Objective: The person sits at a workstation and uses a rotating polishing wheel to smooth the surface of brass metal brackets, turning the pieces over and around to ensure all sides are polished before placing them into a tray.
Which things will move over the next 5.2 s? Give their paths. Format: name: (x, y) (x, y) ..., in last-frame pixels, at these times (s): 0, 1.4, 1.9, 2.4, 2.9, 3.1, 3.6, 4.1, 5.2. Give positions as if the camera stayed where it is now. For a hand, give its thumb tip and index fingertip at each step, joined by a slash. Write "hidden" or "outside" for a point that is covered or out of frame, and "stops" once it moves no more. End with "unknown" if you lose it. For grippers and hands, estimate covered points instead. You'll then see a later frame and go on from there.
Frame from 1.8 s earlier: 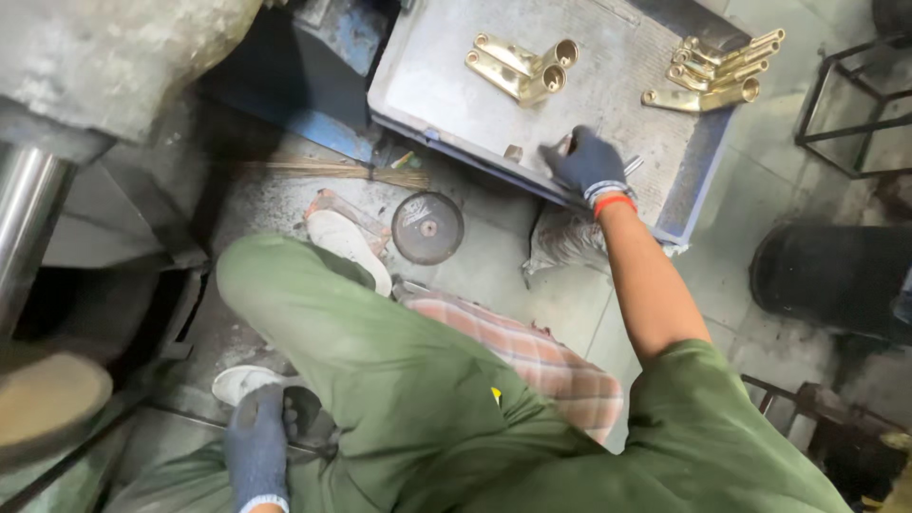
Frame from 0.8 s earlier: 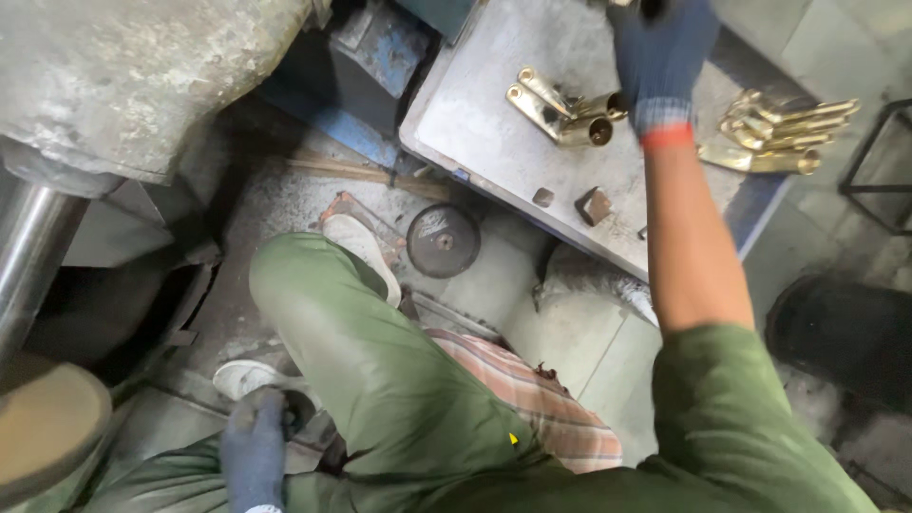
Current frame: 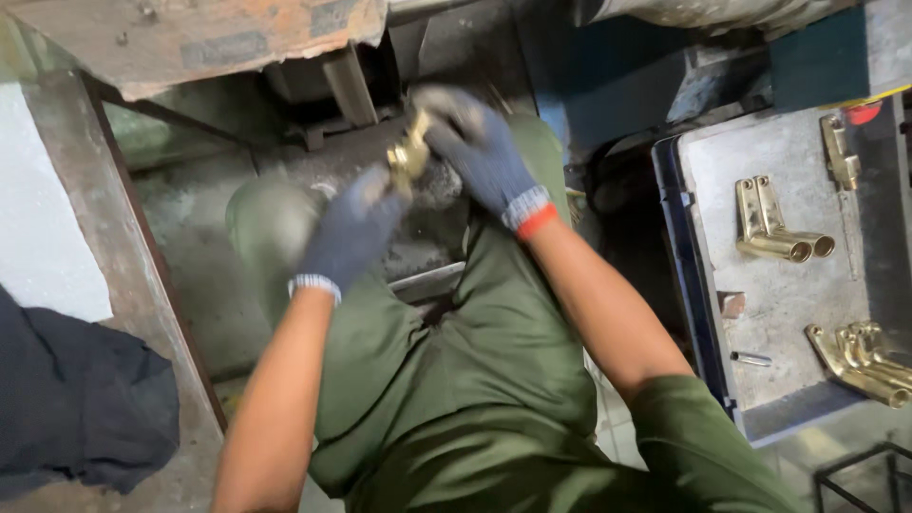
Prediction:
brass bracket with threaded end: (409, 152) (384, 155) (376, 211) (357, 155) (364, 184) (364, 259) (395, 147) (394, 145) (368, 168)
left hand: (408, 191)/(398, 181) (385, 154)/(398, 171) (338, 216)/(334, 198) (319, 106)/(321, 102) (317, 162)/(356, 191) (329, 242)/(388, 255) (387, 202)/(392, 186) (389, 165)/(392, 184) (332, 127)/(340, 146)
right hand: (429, 131)/(422, 107) (378, 106)/(378, 117) (438, 213)/(421, 183) (372, 191)/(367, 180) (373, 212)/(378, 212) (412, 275)/(409, 265) (413, 112)/(409, 88) (398, 104)/(403, 108) (380, 191)/(378, 201)

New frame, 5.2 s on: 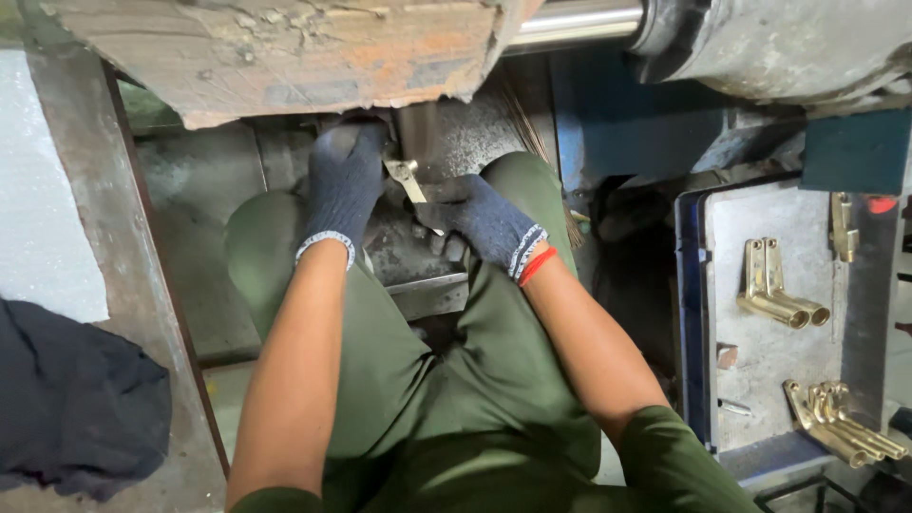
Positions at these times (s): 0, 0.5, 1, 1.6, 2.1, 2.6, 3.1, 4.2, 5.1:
brass bracket with threaded end: (408, 181) (429, 203) (428, 149) (429, 162) (443, 161) (419, 149) (441, 218) (442, 249) (427, 189)
left hand: (372, 133)/(377, 152) (381, 212)/(387, 219) (394, 163)/(409, 168) (390, 178)/(406, 184) (407, 199)/(420, 183) (388, 160)/(399, 173) (390, 218)/(407, 215) (396, 241)/(420, 230) (407, 228)/(433, 222)
right hand: (421, 211)/(415, 218) (473, 237)/(470, 219) (473, 144)/(465, 138) (484, 185)/(492, 171) (499, 186)/(500, 157) (471, 151)/(475, 145) (505, 290)/(495, 255) (492, 336)/(488, 291) (455, 255)/(452, 240)

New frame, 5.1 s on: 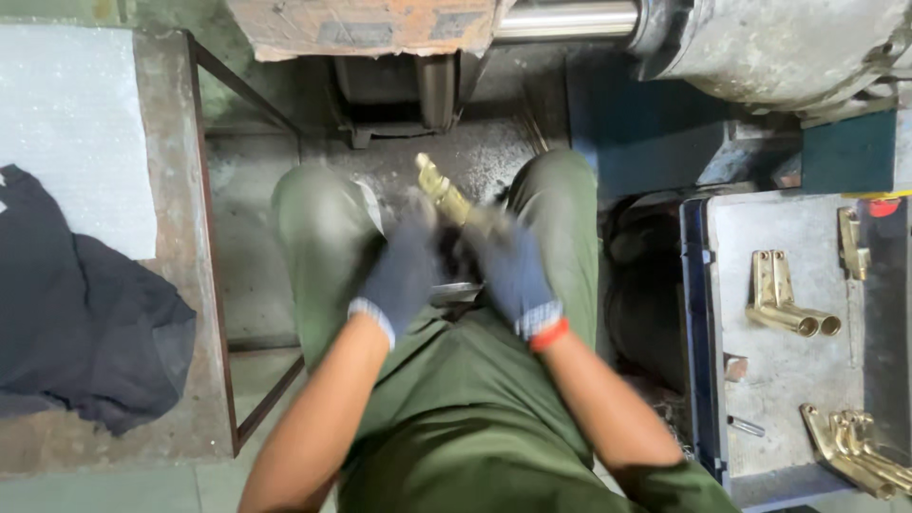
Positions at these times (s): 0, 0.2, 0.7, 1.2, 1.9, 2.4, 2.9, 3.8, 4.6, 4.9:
brass bracket with threaded end: (447, 197) (423, 249) (448, 207) stops
left hand: (425, 210)/(449, 210) (420, 281)/(439, 277) (401, 262)/(417, 267) (422, 255)/(435, 252) (433, 231)/(447, 243) (434, 231)/(445, 233) (434, 226)/(445, 231) (562, 184)/(611, 155) (458, 326)/(445, 328) (457, 322)/(453, 315)
right hand: (465, 229)/(464, 218) (497, 282)/(486, 285) (487, 229)/(475, 234) (505, 213)/(493, 212) (495, 217)/(489, 209) (501, 219)/(494, 216) (656, 288)/(666, 278) (578, 386)/(582, 385) (568, 424)/(570, 422) (569, 413)/(568, 410)

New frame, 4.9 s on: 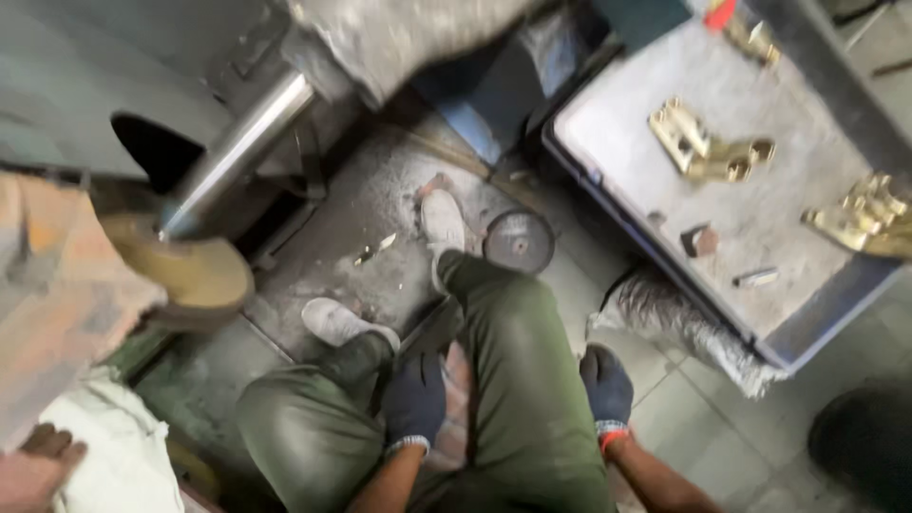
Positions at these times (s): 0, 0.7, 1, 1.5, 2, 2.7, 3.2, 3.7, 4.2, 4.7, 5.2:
brass bracket with threaded end: (376, 249) (376, 249) (378, 256) (365, 268) (375, 273) (405, 286) (359, 335) (316, 485) (366, 465) (336, 497) outside
left hand: (435, 362)/(431, 355) (405, 286)/(387, 284) (405, 278)/(397, 257) (400, 270)/(404, 258) (397, 270)/(399, 269) (389, 301)/(389, 285) (371, 289)/(360, 258) (288, 511)/(237, 500) outside outside/(318, 504) outside
right hand: (588, 359)/(589, 351) (593, 377)/(595, 370) (598, 411)/(602, 389) (605, 434)/(604, 418) (603, 429)/(606, 416) (591, 373)/(593, 364) (588, 355)/(589, 353) (505, 307)/(494, 285) (417, 397)/(393, 388) (383, 420)/(359, 406) (386, 429)/(359, 403)

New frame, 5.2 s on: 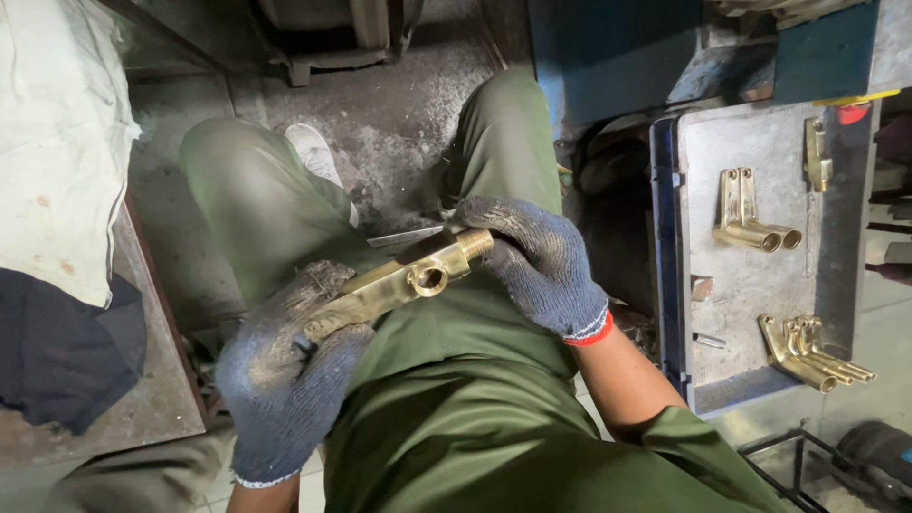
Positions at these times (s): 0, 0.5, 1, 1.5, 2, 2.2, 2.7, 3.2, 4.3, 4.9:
brass bracket with threaded end: (400, 284) (402, 277) (353, 163) (346, 77) (343, 68) (348, 117) (370, 146) (374, 82) (380, 83) (392, 176)
left hand: (368, 325)/(333, 286) (344, 316)/(348, 274) (297, 168)/(302, 149) (270, 54)/(294, 73) (290, 40)/(298, 68) (289, 101)/(292, 107) (369, 181)/(359, 168) (386, 62)/(366, 85) (391, 65)/(375, 86) (386, 232)/(366, 196)
right hand: (481, 246)/(467, 210) (484, 251)/(467, 225) (435, 154)/(416, 140) (407, 63)/(393, 67) (404, 55)/(398, 69) (416, 99)/(405, 105) (404, 89)/(383, 107) (371, 105)/(367, 110) (376, 109)/(379, 102) (418, 115)/(399, 113)

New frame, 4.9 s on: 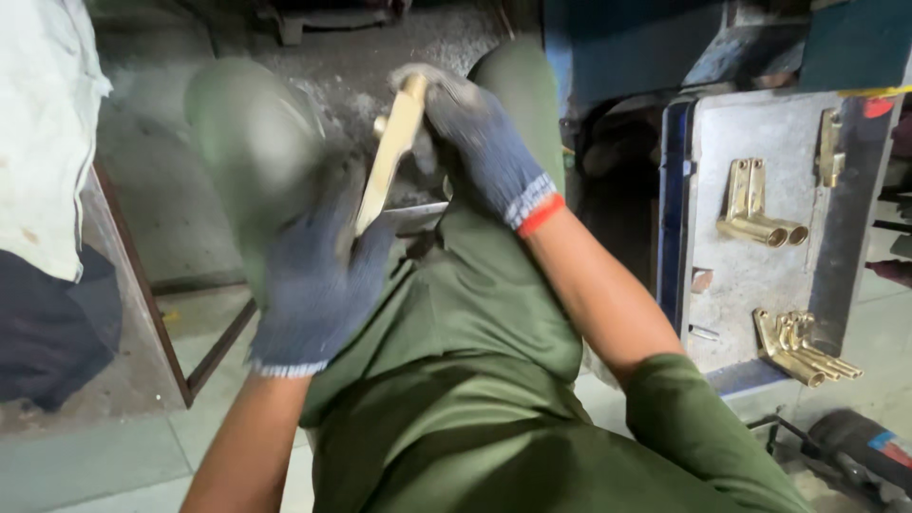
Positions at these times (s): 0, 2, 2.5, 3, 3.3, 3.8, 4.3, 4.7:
brass bracket with threaded end: (390, 150) (399, 144) (395, 143) (391, 143) (386, 159) (412, 218) (417, 279) (376, 162)
reddish-brown polishing compound block: (701, 279) hidden (344, 40) (717, 131) (725, 304) (697, 272) stops
left hand: (383, 212)/(361, 171) (383, 158)/(382, 138) (395, 146)/(383, 141) (382, 150)/(368, 151) (384, 158)/(370, 148) (355, 254)/(376, 238) (362, 329)/(359, 280) (374, 201)/(331, 162)
right hand: (421, 81)/(400, 78) (709, 266)/(708, 275) (328, 72)/(353, 55) (673, 127)/(722, 118) (709, 286)/(723, 300) (571, 203)/(567, 177) (517, 230)/(489, 203) (425, 112)/(406, 105)

